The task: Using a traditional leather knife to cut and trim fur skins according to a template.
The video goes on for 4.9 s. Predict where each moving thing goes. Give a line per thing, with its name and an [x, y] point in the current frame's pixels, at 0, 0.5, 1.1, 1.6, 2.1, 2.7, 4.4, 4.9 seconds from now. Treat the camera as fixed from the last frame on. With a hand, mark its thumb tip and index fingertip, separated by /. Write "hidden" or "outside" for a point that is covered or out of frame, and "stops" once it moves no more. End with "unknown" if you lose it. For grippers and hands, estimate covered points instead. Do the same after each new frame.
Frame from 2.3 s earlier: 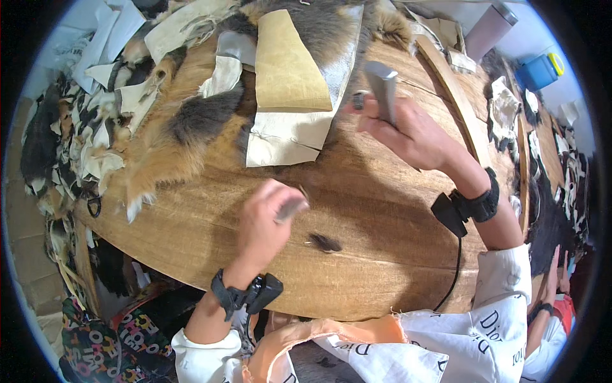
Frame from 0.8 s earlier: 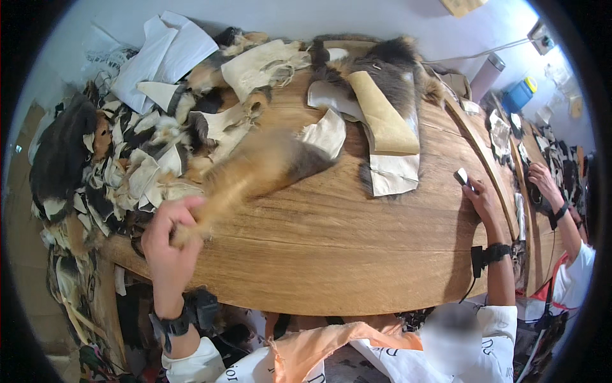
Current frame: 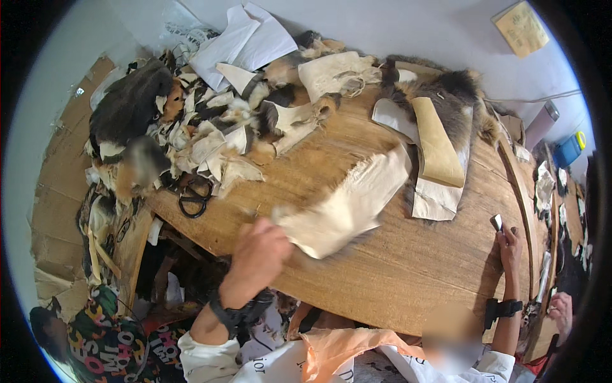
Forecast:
steel leather knife: [498, 228] [502, 234] [500, 233] [497, 230] [511, 217] [445, 162] [502, 232] [499, 229]
tan and grey fur strip with cream backing: [346, 206] [341, 188] stops
long fur pelt with spotted cream backing: [296, 123] [299, 126] [283, 127] [325, 146] [280, 159] [315, 141] stops
small triangular fur piece: hidden hidden hidden hidden hidden [208, 149] [345, 175] [409, 242]
left hand: [279, 251]/[282, 253] [279, 112]/[269, 119] [258, 123]/[257, 115] [366, 196]/[366, 197] [217, 208]/[220, 189] [216, 180]/[215, 175] [313, 153]/[310, 148] [375, 268]/[389, 257]
right hand: [502, 235]/[505, 224] [503, 242]/[506, 232] [501, 240]/[503, 235] [496, 241]/[500, 227] [509, 226]/[512, 225] [444, 170]/[444, 159] [500, 237]/[504, 227] [497, 236]/[502, 223]

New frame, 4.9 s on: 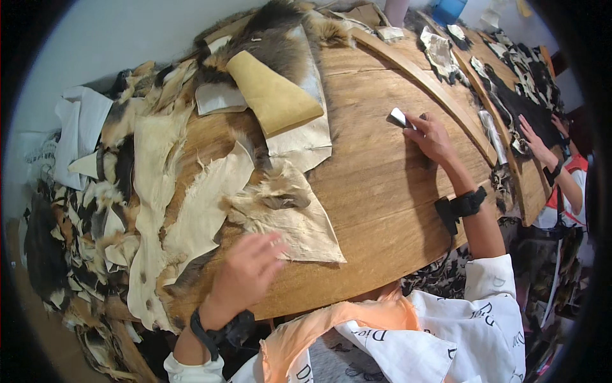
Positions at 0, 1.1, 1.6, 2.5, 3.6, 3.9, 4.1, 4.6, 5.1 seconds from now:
steel leather knife: [405, 124] [428, 160] [415, 163] [341, 150] [422, 187] [406, 205] [410, 216] [401, 216] [404, 230]
small triangular fur piece: [292, 215] [326, 200] [319, 196] [310, 190] [381, 181] [370, 178] [376, 180] [374, 177] [380, 180]
left hand: [276, 262]/[280, 243] [286, 194]/[298, 185] [303, 221]/[309, 201] [267, 220]/[270, 192] [344, 203]/[347, 194] [355, 266]/[364, 239] [354, 263]/[363, 236] [354, 250]/[356, 245] [361, 231]/[362, 226]
right hand: [407, 132]/[405, 116] [423, 165]/[427, 159] [410, 172]/[412, 167] [338, 161]/[347, 158] [412, 179]/[397, 176] [389, 203]/[380, 199] [392, 213]/[385, 210] [381, 213]/[375, 206] [381, 229]/[383, 223]

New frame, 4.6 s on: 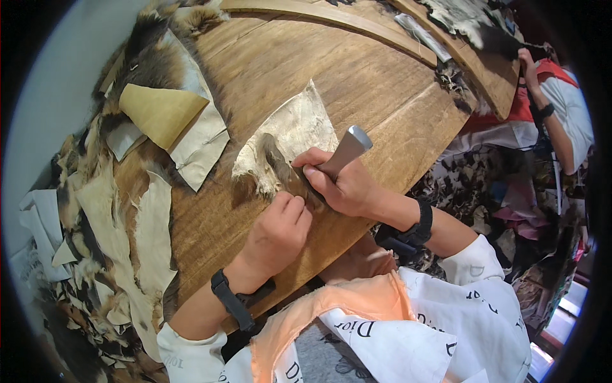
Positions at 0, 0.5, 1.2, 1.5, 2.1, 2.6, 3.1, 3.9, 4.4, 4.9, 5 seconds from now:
steel leather knife: [336, 165] [346, 178] [327, 148] [323, 137] [319, 128] [308, 91] [282, 98] [373, 57] [362, 77] [291, 80] [290, 80]
small triangular fur piece: [289, 136] [296, 136] [292, 128] [291, 121] [291, 121] [288, 160] [309, 159] [300, 129] [287, 151] [230, 196] [230, 196]
ragged brown fur offcut: hidden hidden hidden hidden [237, 173] [253, 196] [259, 199] [322, 181] hidden hidden hidden
left hand: [301, 222]/[300, 216] [298, 199]/[298, 194] [266, 186]/[274, 178] [246, 180]/[252, 170] [199, 169]/[203, 157] [210, 156]/[215, 160] [247, 141]/[245, 139] [314, 214]/[314, 180] [288, 208]/[293, 198] [251, 240]/[241, 207] [264, 241]/[250, 195]
right hand: [309, 172]/[301, 167] [318, 189]/[316, 182] [304, 164]/[299, 158] [296, 155]/[289, 147] [292, 154]/[287, 151] [277, 106]/[269, 114] [264, 116]/[262, 122] [366, 68]/[370, 65] [368, 89]/[362, 75] [303, 88]/[294, 74] [303, 88]/[293, 72]

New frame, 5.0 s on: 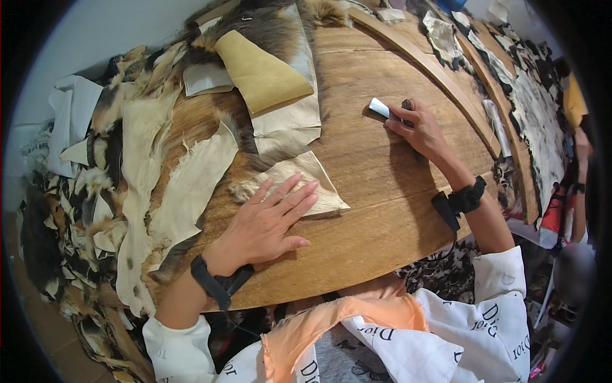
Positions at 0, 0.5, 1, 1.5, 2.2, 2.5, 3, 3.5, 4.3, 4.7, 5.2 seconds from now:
steel leather knife: [388, 113] [409, 126] stops
small triangular fur piece: [298, 187] [305, 179] [306, 177] [317, 182] [290, 191] [290, 180] [299, 181] [310, 178] stops
needle with white thread: hidden hidden hidden hidden hidden hidden hidden hidden hidden [491, 137] [484, 127]
left hand: [303, 240]/[313, 193] [330, 243]/[344, 195] [328, 259]/[347, 201] [308, 198]/[313, 163] [262, 130]/[264, 117] [261, 141]/[263, 134] [278, 178]/[274, 156] [279, 186]/[271, 157] [223, 167]/[229, 152] [268, 137]/[266, 127] [337, 142]/[334, 131]
right hand: [392, 124]/[389, 106] [331, 153]/[337, 146] [326, 153]/[333, 146] [356, 145]/[358, 137] [329, 210]/[310, 175] [325, 204]/[309, 168] [327, 179]/[313, 149] [319, 148]/[318, 142] [345, 134]/[344, 121] [499, 146]/[498, 144] [502, 127]/[502, 127]

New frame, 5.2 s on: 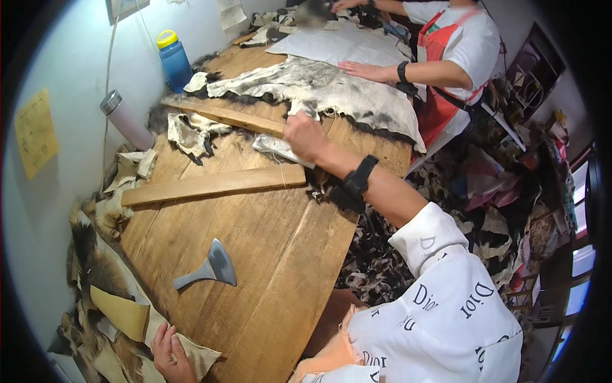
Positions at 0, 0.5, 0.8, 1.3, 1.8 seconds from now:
needle with white thread: [281, 158] [346, 185] [426, 232] [226, 343] [200, 301]
left hand: [176, 339]/[172, 330] [183, 349]/[182, 339] [207, 359]/[203, 346] [236, 354]/[244, 342] [198, 308]/[211, 315]
right hand: [295, 134]/[296, 133] [381, 197]/[379, 197] [438, 224]/[437, 222] [231, 339]/[229, 336] [197, 287]/[201, 289]

